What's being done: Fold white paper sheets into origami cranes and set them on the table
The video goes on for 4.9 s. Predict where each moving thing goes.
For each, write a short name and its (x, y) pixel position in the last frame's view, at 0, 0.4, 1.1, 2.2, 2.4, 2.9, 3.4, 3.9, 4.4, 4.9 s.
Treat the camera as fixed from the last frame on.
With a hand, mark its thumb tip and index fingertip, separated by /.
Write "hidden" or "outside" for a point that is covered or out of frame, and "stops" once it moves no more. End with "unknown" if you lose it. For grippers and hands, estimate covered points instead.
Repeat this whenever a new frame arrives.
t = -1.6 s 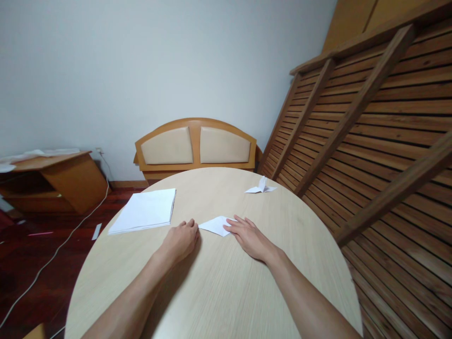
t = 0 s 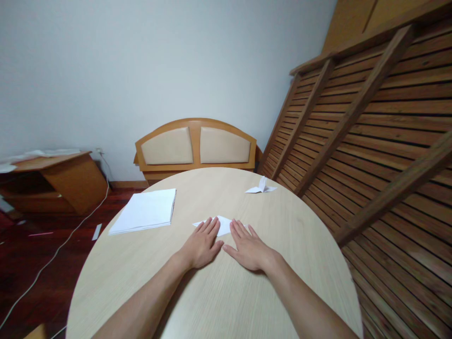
left hand: (222, 241)/(221, 223) (221, 241)/(221, 222) (215, 231)/(221, 225) (220, 233)/(222, 220) (225, 244)/(226, 227) (224, 242)/(224, 225) (213, 231)/(219, 225) (219, 233)/(221, 222) (219, 228)/(219, 235) (219, 228)/(216, 238)
right hand: (222, 244)/(231, 224) (235, 232)/(229, 224) (230, 229)/(224, 224) (237, 222)/(234, 222) (238, 223)/(236, 221) (224, 241)/(224, 222) (230, 234)/(225, 230) (235, 231)/(226, 212) (232, 228)/(225, 215) (230, 226)/(226, 215)

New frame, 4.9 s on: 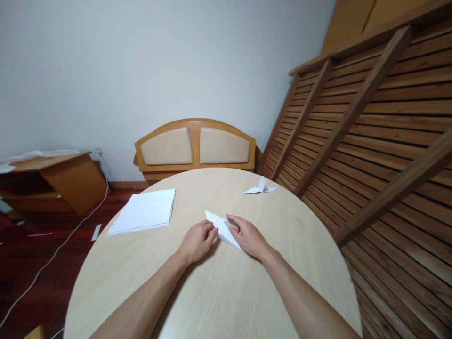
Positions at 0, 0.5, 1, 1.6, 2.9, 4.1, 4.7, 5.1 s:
partly folded white paper: (223, 230) (224, 230) (225, 235) (222, 238) (224, 242) (225, 242) stops
left hand: (218, 228)/(215, 238) (217, 232)/(218, 239) (220, 246)/(219, 241) (214, 241)/(217, 236) (216, 229)/(219, 231) (215, 227)/(219, 224) (215, 227)/(213, 225) (215, 230)/(221, 221)
right hand: (229, 226)/(225, 215) (235, 225)/(225, 213) (238, 235)/(228, 234) (231, 236)/(230, 237) (228, 225)/(231, 234) (229, 222)/(239, 236) (226, 227)/(228, 232) (227, 226)/(229, 229)

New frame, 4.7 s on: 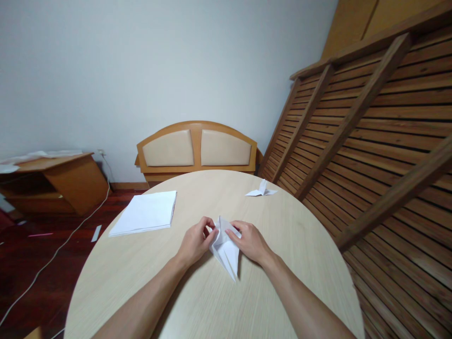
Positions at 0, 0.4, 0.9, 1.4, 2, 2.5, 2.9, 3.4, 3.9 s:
partly folded white paper: (225, 246) (227, 249) (226, 246) (227, 245) (221, 250) (224, 245) (219, 236) (221, 234) (224, 233)
left hand: (216, 230)/(214, 228) (216, 232)/(223, 224) (215, 229)/(216, 216) (215, 229)/(215, 217) (210, 231)/(210, 232) (220, 242)/(226, 230) (217, 238)/(218, 224) (218, 241)/(220, 221) (220, 243)/(224, 230)
right hand: (228, 230)/(229, 234) (229, 229)/(230, 232) (232, 234)/(227, 224) (234, 236)/(227, 226) (221, 260)/(223, 239) (224, 243)/(220, 237) (215, 253)/(215, 228) (219, 249)/(220, 228) (222, 241)/(229, 222)

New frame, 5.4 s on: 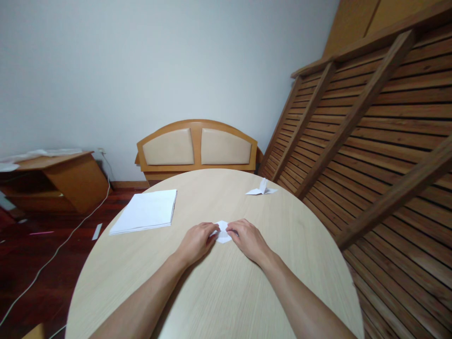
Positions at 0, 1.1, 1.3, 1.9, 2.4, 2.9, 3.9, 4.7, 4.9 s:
left hand: (215, 235)/(221, 231) (218, 245)/(220, 227) (217, 244)/(212, 224) (218, 245)/(224, 228) (219, 252)/(234, 235) (219, 252)/(231, 235) (220, 243)/(222, 226) stops
right hand: (229, 231)/(225, 231) (219, 247)/(225, 223) unknown

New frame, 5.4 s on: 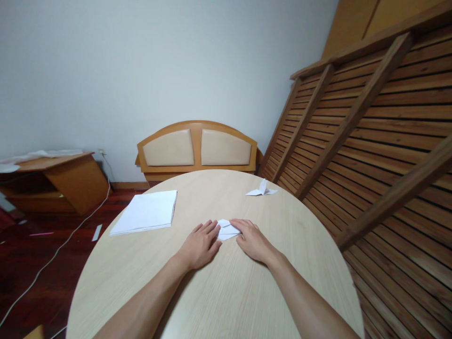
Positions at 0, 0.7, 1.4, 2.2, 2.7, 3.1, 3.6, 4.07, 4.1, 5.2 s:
left hand: (220, 242)/(222, 227) (220, 242)/(222, 226) (216, 234)/(223, 229) (214, 231)/(217, 230) (213, 229)/(214, 231) (214, 226)/(212, 230) (215, 231)/(217, 224) (221, 242)/(227, 235) (221, 242)/(226, 235) (214, 234)/(220, 232)
right hand: (240, 235)/(228, 221) (235, 234)/(223, 228) (233, 237)/(221, 229) (232, 232)/(225, 226) (231, 236)/(224, 227) (228, 231)/(226, 231) (232, 227)/(231, 232) (235, 226)/(233, 223) (234, 226)/(231, 221) (231, 231)/(227, 233)

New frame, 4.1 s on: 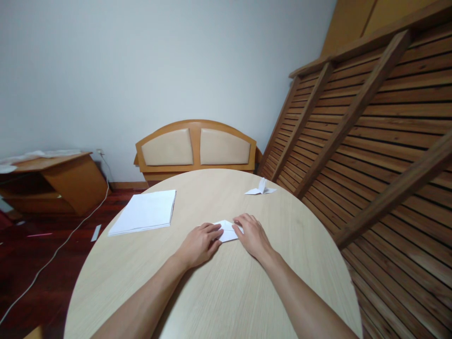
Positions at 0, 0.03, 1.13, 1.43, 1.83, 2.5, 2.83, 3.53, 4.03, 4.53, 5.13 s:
partly folded white paper: (226, 230) (226, 230) (223, 227) (222, 227) (221, 222) (220, 222) (222, 221) (226, 227) (226, 232) (224, 231) (222, 229)
left hand: (220, 242)/(225, 234) (220, 241)/(225, 234) (213, 234)/(219, 231) (215, 236)/(222, 234) (216, 240)/(222, 227) (215, 234)/(219, 225) (221, 242)/(225, 229) (225, 252)/(232, 238) (224, 251)/(229, 238) (223, 244)/(227, 229) (219, 239)/(224, 224)
right hand: (233, 225)/(232, 222) (232, 225)/(230, 220) (229, 231)/(226, 232) (233, 232)/(223, 234) (218, 250)/(219, 225) (218, 251)/(219, 225) (219, 250)/(222, 225) (232, 229)/(227, 219) (231, 230)/(223, 228) (224, 240)/(222, 224) (219, 246)/(222, 223)

